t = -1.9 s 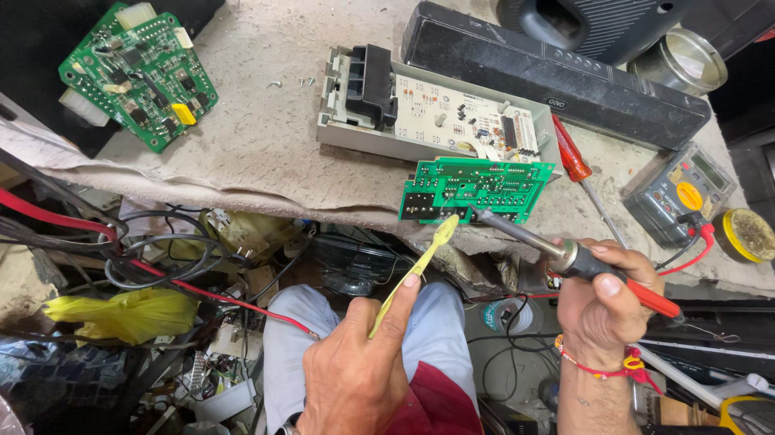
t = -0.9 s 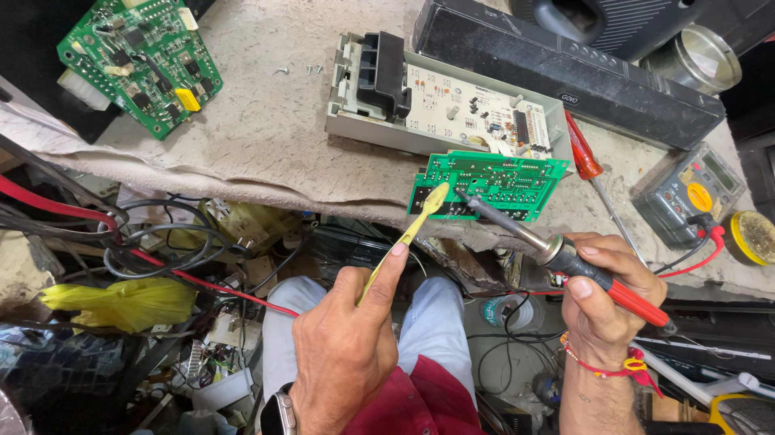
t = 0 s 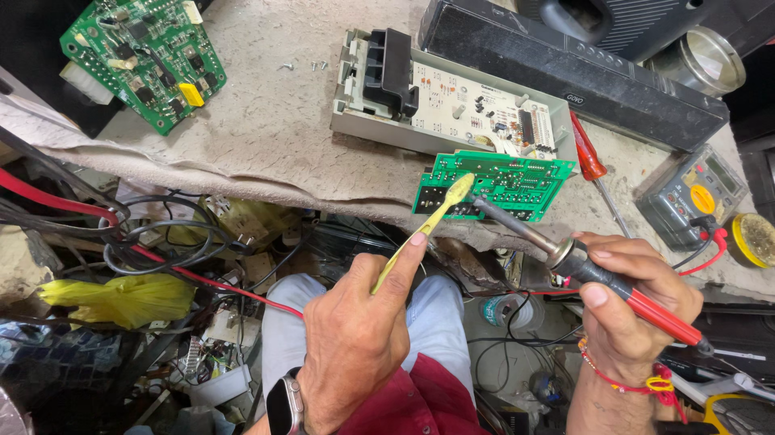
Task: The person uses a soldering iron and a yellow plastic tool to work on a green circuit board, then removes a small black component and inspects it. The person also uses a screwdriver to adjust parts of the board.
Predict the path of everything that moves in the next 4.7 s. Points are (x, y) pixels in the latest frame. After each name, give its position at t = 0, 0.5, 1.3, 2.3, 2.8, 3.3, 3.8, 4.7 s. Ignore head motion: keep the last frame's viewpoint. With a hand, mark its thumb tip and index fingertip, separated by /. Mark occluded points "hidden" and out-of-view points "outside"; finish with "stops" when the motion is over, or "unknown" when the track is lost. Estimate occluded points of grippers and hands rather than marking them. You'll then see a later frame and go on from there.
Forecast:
yellow plastic toothbrush: (424, 230) (439, 214) (417, 266) (414, 251) (447, 219) (422, 254) (411, 263) (282, 152)
soldering iron with red handle: (573, 260) (573, 253) (590, 268) (573, 261) (573, 257) (599, 264) (578, 259) (568, 272)
left hand: (395, 288)/(418, 236) (405, 264)/(437, 215) (389, 327)/(412, 273) (386, 310)/(409, 257) (416, 263)/(450, 217) (397, 309)/(422, 258) (388, 319)/(411, 270) (282, 215)/(262, 169)
right hand: (593, 291)/(599, 259) (596, 283)/(596, 253) (618, 294)/(611, 267) (597, 288)/(592, 258) (597, 285)/(592, 254) (628, 292)/(620, 262) (604, 287)/(599, 257) (576, 295)/(588, 274)

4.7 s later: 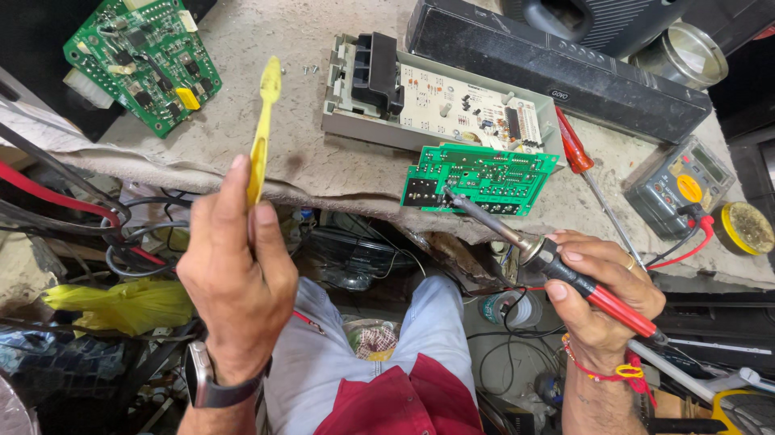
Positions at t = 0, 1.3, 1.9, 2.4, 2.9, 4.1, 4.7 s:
yellow plastic toothbrush: (260, 145) (276, 80) (274, 89) (273, 97) stops
soldering iron with red handle: (546, 257) (563, 278) (774, 352) outside (577, 292) (525, 286) (514, 282)
left hand: (261, 206)/(239, 160) (262, 99)/(262, 79) unknown
right hand: (554, 280)/(565, 259) (584, 309)/(589, 278) outside/(768, 357) outside (578, 323)/(611, 304) (512, 308)/(541, 305) (502, 305)/(522, 307)

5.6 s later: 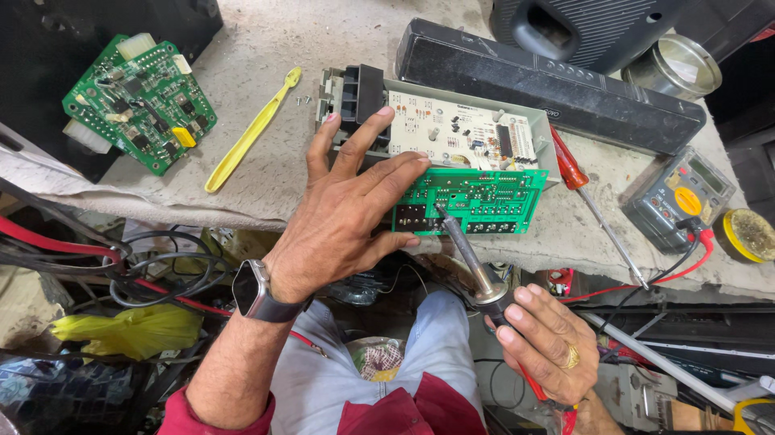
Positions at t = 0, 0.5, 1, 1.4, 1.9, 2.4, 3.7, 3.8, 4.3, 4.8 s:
soldering iron with red handle: (498, 303) (504, 307) (503, 308) (505, 303) (509, 300) (510, 307) (518, 312) (515, 313) stops
right hand: (495, 331)/(501, 327) (496, 332)/(508, 333) (494, 328)/(508, 333) (499, 331)/(510, 328) (501, 322)/(515, 323) (500, 327)/(519, 331) (506, 331)/(527, 338) (504, 333)/(524, 339) stops

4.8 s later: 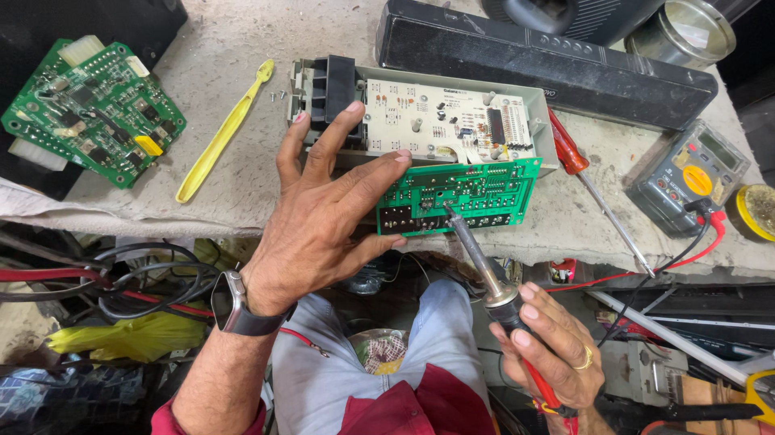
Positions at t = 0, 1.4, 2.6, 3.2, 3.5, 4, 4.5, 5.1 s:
left hand: (403, 247)/(407, 155) (401, 240)/(407, 156) (441, 248)/(446, 158) (442, 248)/(445, 159) (437, 245)/(446, 161) (438, 243)/(447, 153) (439, 242)/(449, 154) (437, 240)/(444, 159)
right hand: (489, 327)/(515, 333) (479, 328)/(507, 331) (491, 327)/(517, 333) (491, 325)/(517, 333) (495, 327)/(514, 334) (509, 324)/(531, 334) (498, 327)/(518, 334) (500, 310)/(522, 319)

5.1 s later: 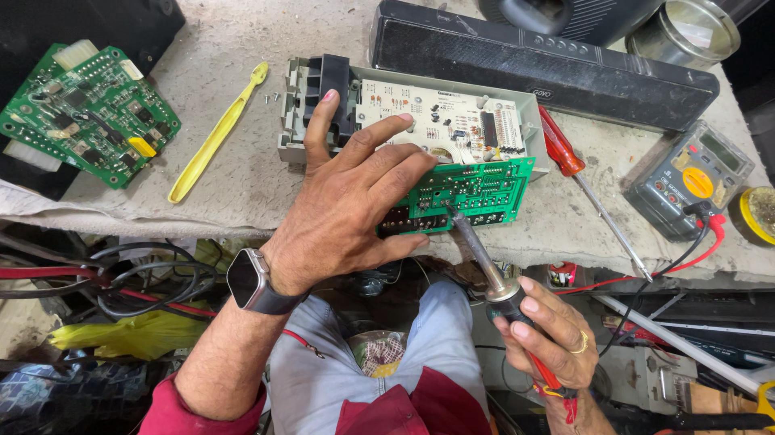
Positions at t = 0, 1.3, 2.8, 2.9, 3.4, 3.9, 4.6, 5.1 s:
soldering iron with red handle: (507, 300) (507, 301) (581, 258) (587, 263) (573, 248) (565, 244) (567, 231) (567, 189)
rectangular green circuit board with yellow transformer: (455, 196) (455, 196) (455, 201) (452, 201) (445, 199) stops
left hand: (426, 244)/(431, 162) (424, 240)/(432, 159) (409, 249)/(426, 149) (404, 248)/(426, 156) (406, 248)/(419, 152) (406, 252)/(418, 151) (402, 255)/(402, 149) (405, 253)/(396, 149)
right hand: (494, 315)/(514, 325) (493, 328)/(515, 327) (609, 293)/(614, 261) (633, 291)/(614, 260) (624, 248)/(604, 243) (618, 242)/(598, 239) (623, 223)/(602, 228) (618, 165)/(607, 177)

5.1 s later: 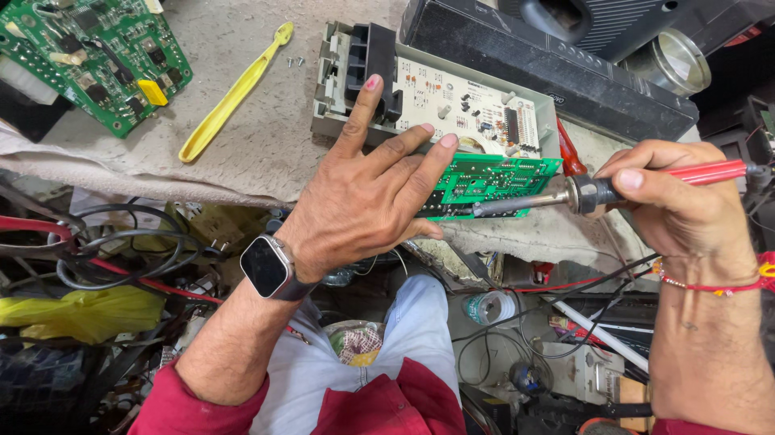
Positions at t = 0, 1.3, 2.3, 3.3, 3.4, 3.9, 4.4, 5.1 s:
soldering iron with red handle: (590, 193) outside (683, 311) stops
rectangular green circuit board with yellow transformer: (484, 186) (458, 199) (545, 175) (532, 175) (535, 176) (526, 168) (518, 169) (549, 174)
left hand: (433, 241)/(450, 137) (400, 239)/(392, 157) (533, 177)/(513, 80) (546, 220)/(545, 131) (547, 219)/(552, 130) (531, 210)/(527, 138) (521, 214)/(513, 165) (568, 188)/(522, 93)
right hand: (628, 176)/(615, 187) outside (632, 330)/(612, 338) (519, 223)/(512, 133) (524, 224)/(515, 133) (514, 237)/(515, 129) (514, 235)/(516, 122) (577, 182)/(583, 167)

